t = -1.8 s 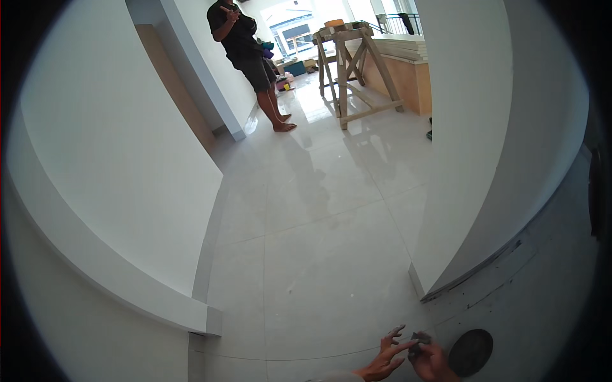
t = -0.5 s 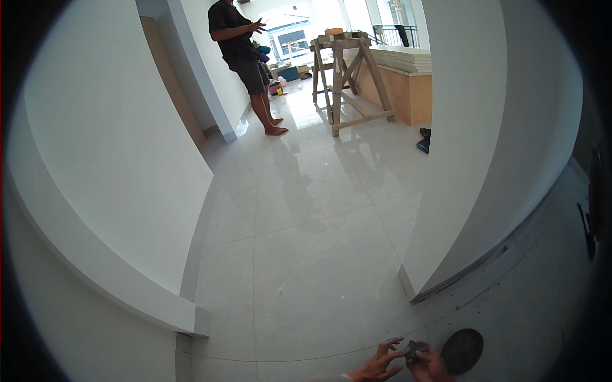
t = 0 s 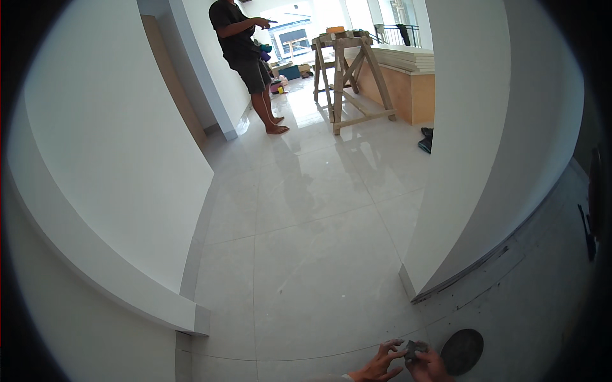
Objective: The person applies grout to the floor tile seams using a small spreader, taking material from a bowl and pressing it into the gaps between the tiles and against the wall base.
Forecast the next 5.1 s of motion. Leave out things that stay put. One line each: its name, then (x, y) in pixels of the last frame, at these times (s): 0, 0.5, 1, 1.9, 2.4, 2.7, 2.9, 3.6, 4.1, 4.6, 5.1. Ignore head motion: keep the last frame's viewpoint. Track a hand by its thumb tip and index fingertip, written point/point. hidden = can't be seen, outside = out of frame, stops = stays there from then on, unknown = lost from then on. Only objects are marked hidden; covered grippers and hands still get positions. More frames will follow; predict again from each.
small gray grout spreader: (415, 350) (417, 350) (432, 341) (465, 361) (442, 358) (429, 371) (428, 373) (490, 310) (503, 277) (503, 275) (509, 271)
left hand: (401, 368)/(405, 349) (404, 369)/(406, 351) outside/(413, 366) (437, 347)/(446, 326) (416, 362)/(420, 341) (414, 366)/(416, 345) (417, 365)/(419, 344) (366, 365)/(365, 342) (309, 361)/(301, 346) (316, 364)/(307, 354) (316, 364)/(307, 354)
right hand: (416, 352)/(414, 344) (418, 352)/(416, 344) (438, 341)/(438, 331) (460, 360)/(461, 353) (439, 368)/(440, 361) (429, 377)/(430, 369) outside/(428, 372) (491, 314)/(491, 309) (506, 284)/(503, 277) (505, 282)/(504, 276) (513, 276)/(510, 269)

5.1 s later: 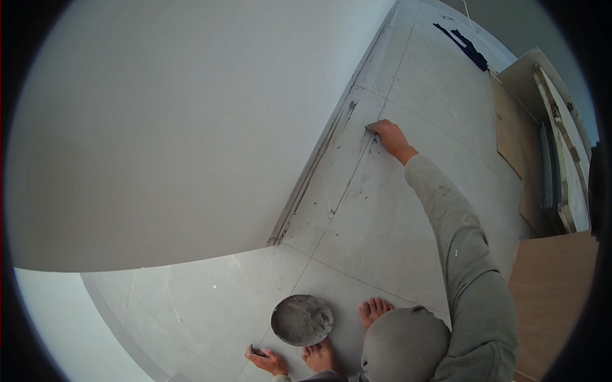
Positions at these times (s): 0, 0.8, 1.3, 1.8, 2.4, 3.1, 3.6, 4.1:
small gray grout spreader: (371, 129) (348, 181) (370, 133) (359, 147) (341, 203) (348, 157) (368, 177) (379, 194)
left hand: (264, 348)/(251, 346) (264, 348)/(250, 345) (265, 347)/(251, 344) (265, 347)/(250, 344) (264, 349)/(249, 345) (253, 348)/(236, 342) (257, 316)/(236, 309) (294, 324)/(278, 311)
right hand: (380, 133)/(371, 127) (357, 188)/(351, 183) (377, 139)/(370, 134) (365, 152)/(358, 146) (346, 209)/(338, 201) (356, 160)/(350, 153) (363, 181)/(360, 177) (377, 193)/(380, 189)

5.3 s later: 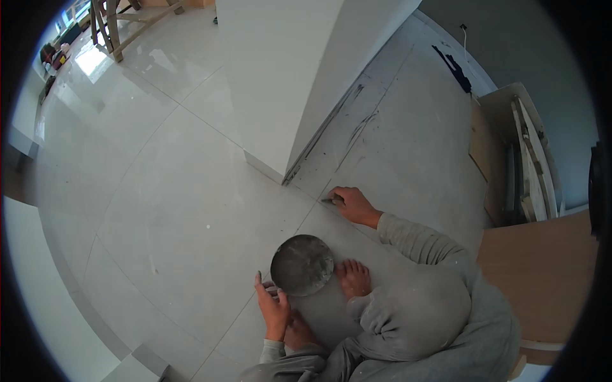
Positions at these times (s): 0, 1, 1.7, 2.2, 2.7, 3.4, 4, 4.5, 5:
small gray grout spreader: (331, 200) (344, 170) (370, 139) (362, 139) (346, 176) (345, 181) (350, 190) (345, 195) (367, 140)
left hand: (281, 291)/(259, 274) (259, 311)/(233, 299) (243, 302)/(217, 296) (236, 300)/(212, 293) (243, 286)/(220, 277) (257, 285)/(233, 275) (254, 286)/(229, 277) (252, 290)/(227, 278) (245, 300)/(222, 289)
right hand: (339, 195)/(336, 190) (353, 174)/(344, 167) (372, 143)/(369, 135) (363, 147)/(360, 140) (354, 180)/(348, 175) (353, 186)/(345, 180) (359, 197)/(351, 191) (355, 200)/(346, 194) (372, 145)/(368, 137)

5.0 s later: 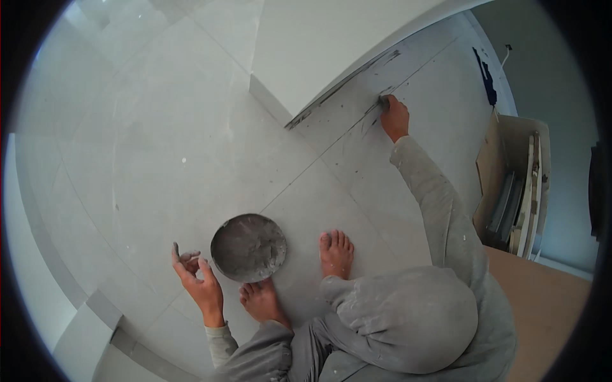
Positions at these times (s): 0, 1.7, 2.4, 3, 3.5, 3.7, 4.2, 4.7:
small gray grout spreader: (384, 102) (398, 116) (347, 131) (348, 130) (343, 134) (319, 167) (320, 171) (305, 170)
right hand: (389, 109)/(386, 99) (398, 122)/(397, 113) (350, 141)/(345, 128) (351, 143)/(348, 131) (346, 149)/(342, 137) (332, 172)/(325, 162) (336, 174)/(326, 165) (314, 176)/(310, 166)

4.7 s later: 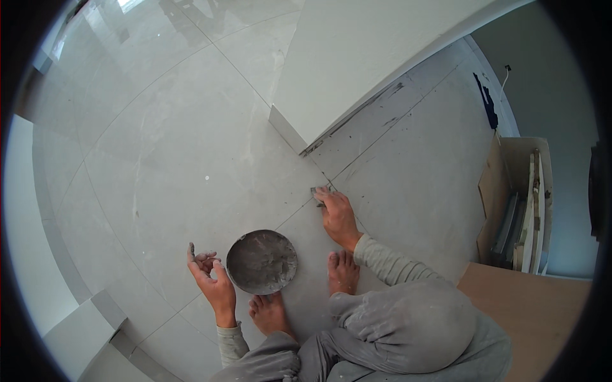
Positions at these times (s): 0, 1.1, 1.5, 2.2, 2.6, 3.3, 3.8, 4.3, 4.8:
small gray grout spreader: (318, 195) (357, 155) (350, 175) (354, 176) (347, 171) (391, 133) (387, 130) (370, 135) (351, 141)
left hand: (215, 261)/(192, 244) (289, 287)/(276, 264) (290, 281)/(277, 259) (264, 273)/(254, 253) (227, 261)/(215, 245) (201, 269)/(191, 259) (199, 259)/(188, 248) (183, 271)/(172, 263) (178, 256)/(165, 248)
right hand: (326, 200)/(322, 191) (366, 167)/(357, 156) (360, 183)/(352, 170) (365, 181)/(356, 172) (356, 179)/(348, 169) (393, 130)/(392, 124) (388, 133)/(388, 127) (423, 96)/(423, 92) (397, 106)/(393, 98)

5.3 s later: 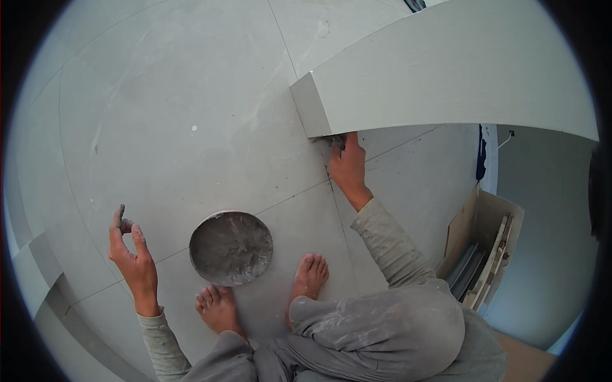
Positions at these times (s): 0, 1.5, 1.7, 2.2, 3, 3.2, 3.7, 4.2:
small gray grout spreader: (338, 141) (328, 155) (328, 167) (331, 197) (329, 185) (316, 198) (332, 191) (330, 177)
left hand: (132, 226)/(121, 207) (145, 236)/(133, 217) (143, 237)/(131, 218) (166, 239)/(155, 219) (185, 243)/(177, 218) (184, 245)/(175, 218) (178, 244)/(169, 213) (173, 245)/(163, 211)
right hand: (339, 146)/(341, 136) (343, 165)/(330, 161) (343, 169)/(330, 166) (343, 199)/(331, 191) (333, 200)/(326, 188) (327, 205)/(322, 195) (332, 206)/(329, 194) (333, 188)/(326, 180)

